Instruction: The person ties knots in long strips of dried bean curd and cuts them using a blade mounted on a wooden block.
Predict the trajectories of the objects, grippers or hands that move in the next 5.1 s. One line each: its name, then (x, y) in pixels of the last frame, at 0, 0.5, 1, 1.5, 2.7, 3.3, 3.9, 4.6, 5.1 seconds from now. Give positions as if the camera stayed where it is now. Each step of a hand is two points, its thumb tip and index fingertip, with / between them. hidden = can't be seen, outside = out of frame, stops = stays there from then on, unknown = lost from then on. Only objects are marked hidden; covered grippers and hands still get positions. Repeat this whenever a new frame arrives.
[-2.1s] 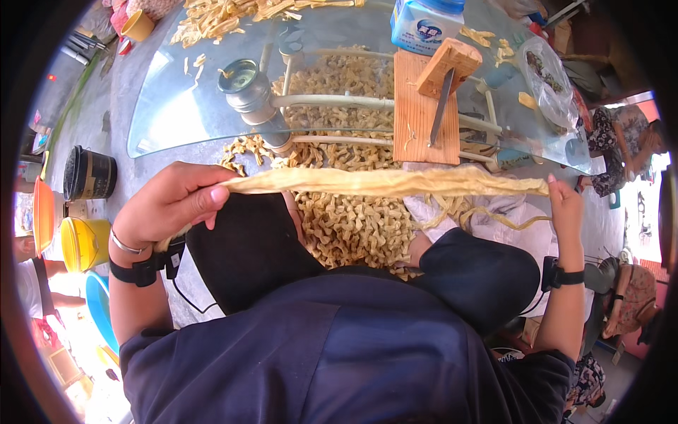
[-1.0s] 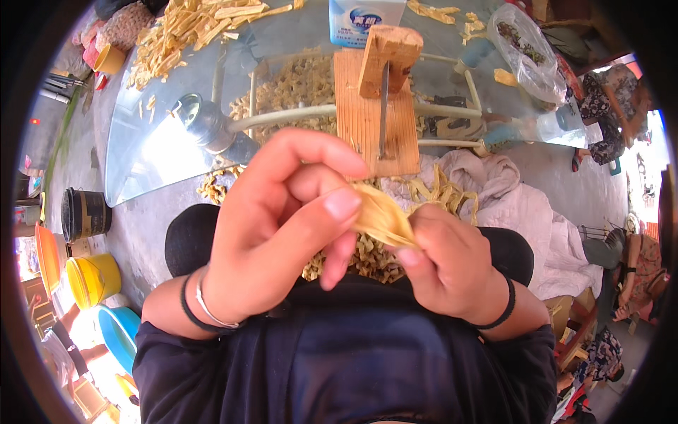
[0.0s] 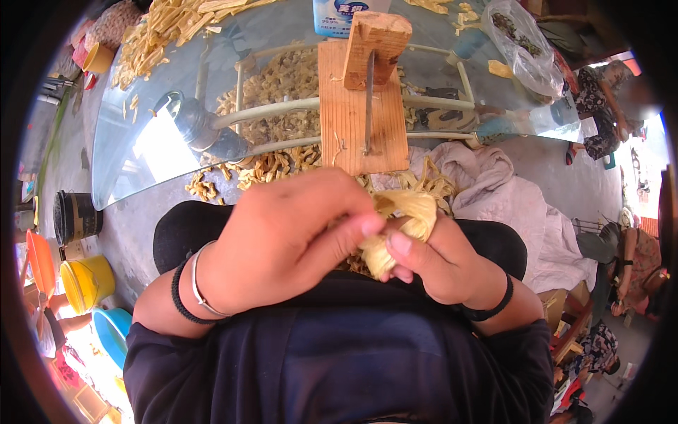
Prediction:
long yellow dried bean curd strip: (408, 212) (418, 181) (424, 221) (403, 220) (370, 194) (357, 219) (364, 110) (410, 194) (386, 265)
left hand: (374, 233)/(360, 210) (394, 242)/(384, 227) (367, 233)/(373, 175) (374, 238)/(361, 229) (336, 221)/(315, 173) (334, 205)/(326, 189) (342, 114)/(332, 103) (391, 214)/(398, 170) (394, 293)/(415, 249)
right hand: (393, 229)/(370, 253) (389, 216)/(381, 224) (388, 237)/(395, 205) (388, 224)/(394, 190) (420, 188)/(409, 220) (392, 226)/(401, 234) (404, 107)/(407, 102) (354, 204)/(355, 181) (375, 293)/(369, 281)

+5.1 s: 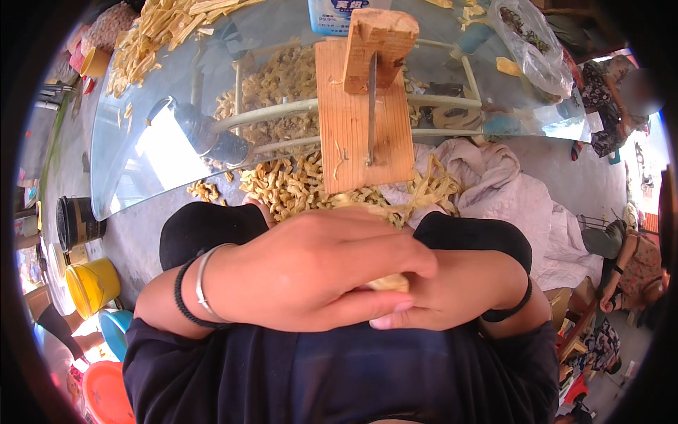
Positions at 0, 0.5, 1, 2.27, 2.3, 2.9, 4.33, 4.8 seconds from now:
long yellow dried bean curd strip: (390, 283) (458, 220) (421, 249) (386, 227) (380, 232) (397, 245) (364, 264) (359, 222)
left hand: (397, 313)/(419, 270) (385, 277)/(391, 276) (375, 241)/(376, 179) (359, 263)/(355, 199) (371, 277)/(367, 190) (365, 254)/(365, 234) (364, 289)/(364, 267) (372, 236)/(364, 204)
right hand: (378, 311)/(373, 295) (419, 228)/(406, 215) (383, 235)/(404, 222) (402, 221)/(412, 221) (396, 226)/(409, 226) (396, 242)/(412, 232) (372, 258)/(390, 248) (389, 209)/(396, 192)

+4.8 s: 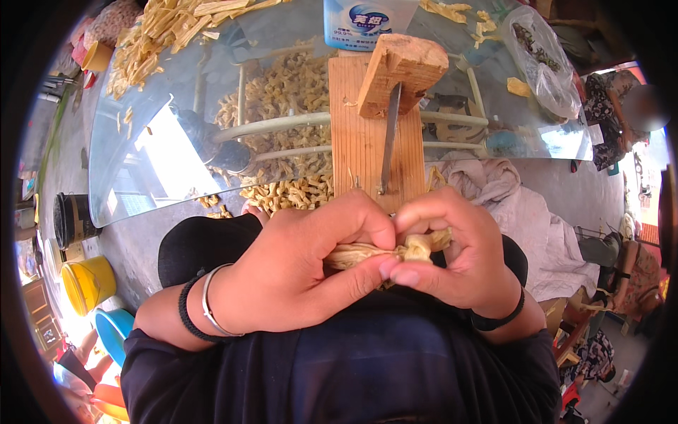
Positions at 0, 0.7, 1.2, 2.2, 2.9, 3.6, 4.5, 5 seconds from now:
long yellow dried bean curd strip: (371, 254) (349, 149) (437, 216) (465, 239) (427, 278) (401, 273) (394, 260) (395, 263)
left hand: (383, 269)/(376, 237) (336, 155)/(324, 150) (400, 230)/(404, 140) (406, 309)/(399, 289) (390, 278)/(390, 225) (362, 277)/(349, 283) (341, 282)/(338, 251) (381, 300)/(382, 217)
right hand: (400, 243)/(407, 224) (413, 149)/(420, 147) (404, 259)/(384, 209) (412, 258)/(398, 262) (393, 261)/(416, 249) (405, 263)/(419, 236) (444, 251)/(438, 265) (387, 309)/(401, 244)

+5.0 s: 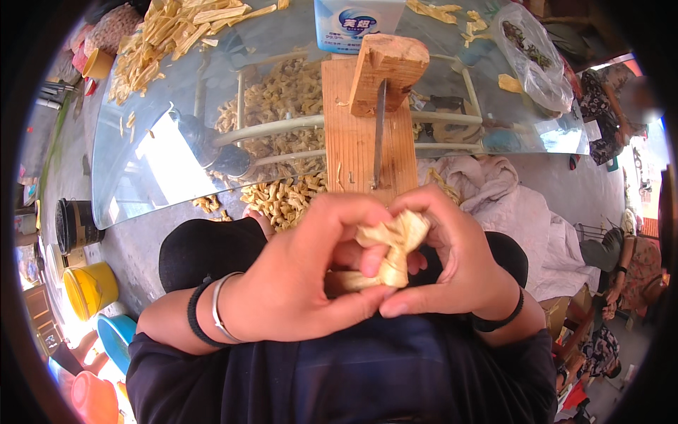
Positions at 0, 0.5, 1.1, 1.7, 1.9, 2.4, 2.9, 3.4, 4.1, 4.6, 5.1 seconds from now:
long yellow dried bean curd strip: (390, 254) (372, 147) (428, 233) (404, 254) (414, 283) (409, 277) (428, 280) (406, 261) (402, 267) (357, 231) (381, 143)
left hand: (377, 291)/(376, 207) (347, 149)/(339, 142) (382, 227)/(381, 166) (353, 266)/(327, 111) (394, 326)/(391, 254) (378, 283)/(388, 248) (377, 271)/(378, 233) (384, 287)/(362, 281) (379, 286)/(385, 255) (364, 272)/(349, 215) (360, 148)/(348, 142)
right hand: (383, 300)/(397, 237) (398, 136)/(419, 113) (389, 248)/(379, 214) (396, 337)/(395, 334) (399, 288)/(382, 311) (411, 290)/(410, 268) (379, 256)/(408, 241) (415, 262)/(418, 221) (412, 260)/(416, 262) (371, 301)/(383, 280) (402, 133)/(411, 123)

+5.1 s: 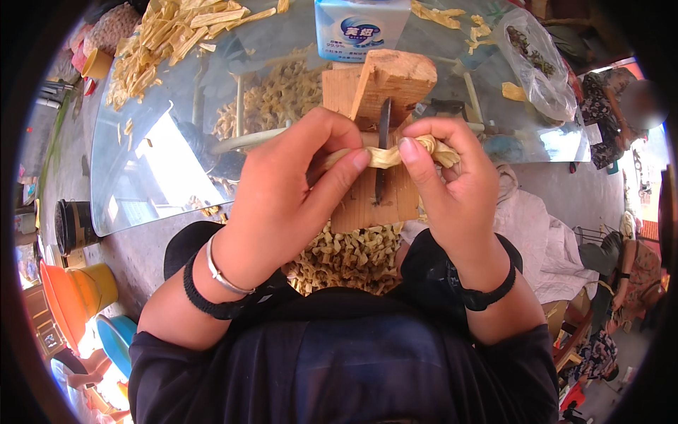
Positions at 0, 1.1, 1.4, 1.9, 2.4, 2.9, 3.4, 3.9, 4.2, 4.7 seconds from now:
long yellow dried bean curd strip: (381, 157) (388, 280) (389, 313) (389, 228) (392, 282) (418, 284) (413, 255) (402, 270) (368, 283) (409, 251)
left hand: (359, 163)/(347, 156) (357, 316)/(353, 284) (388, 268)/(382, 234) (380, 299)/(372, 289) (354, 295)/(361, 268) (396, 297)/(391, 274) (354, 323)/(342, 263) (343, 276)/(367, 254) (354, 313)/(369, 282) (353, 307)/(347, 253)
right hand: (403, 147)/(412, 136) (501, 211)/(487, 230) (375, 359)/(394, 355) (389, 257)/(380, 284) (385, 303)/(372, 281) (398, 284)/(409, 254) (455, 243)/(444, 246) (417, 260)/(414, 281) (402, 269)/(405, 289) (384, 282)/(396, 294)

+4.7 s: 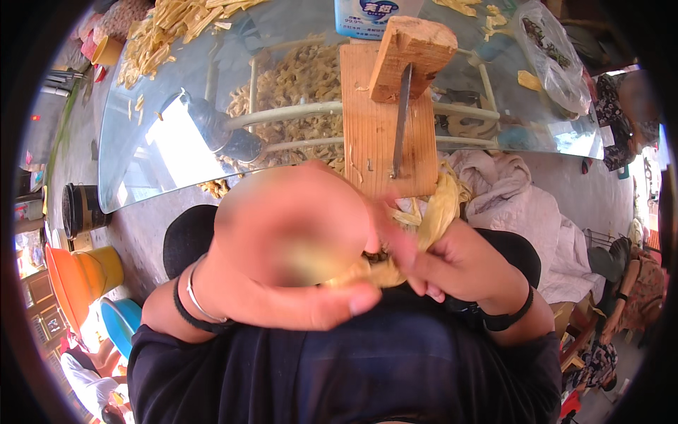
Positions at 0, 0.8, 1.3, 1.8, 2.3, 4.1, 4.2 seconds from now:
long yellow dried bean curd strip: (429, 228) (383, 134) (447, 202) (545, 196) (425, 293) (455, 234) (453, 236)
left hand: (368, 283)/(366, 221) (371, 134)/(358, 124) (427, 239)/(428, 168) (442, 315)/(462, 242) (450, 277)/(453, 225) (405, 270)/(389, 249) (409, 283)/(395, 238)
right hand: (400, 262)/(411, 277) (423, 121)/(435, 113) (450, 203)/(406, 190) (560, 199)/(515, 257) (418, 331)/(386, 328) (463, 233)/(465, 202) (457, 236)/(460, 205)

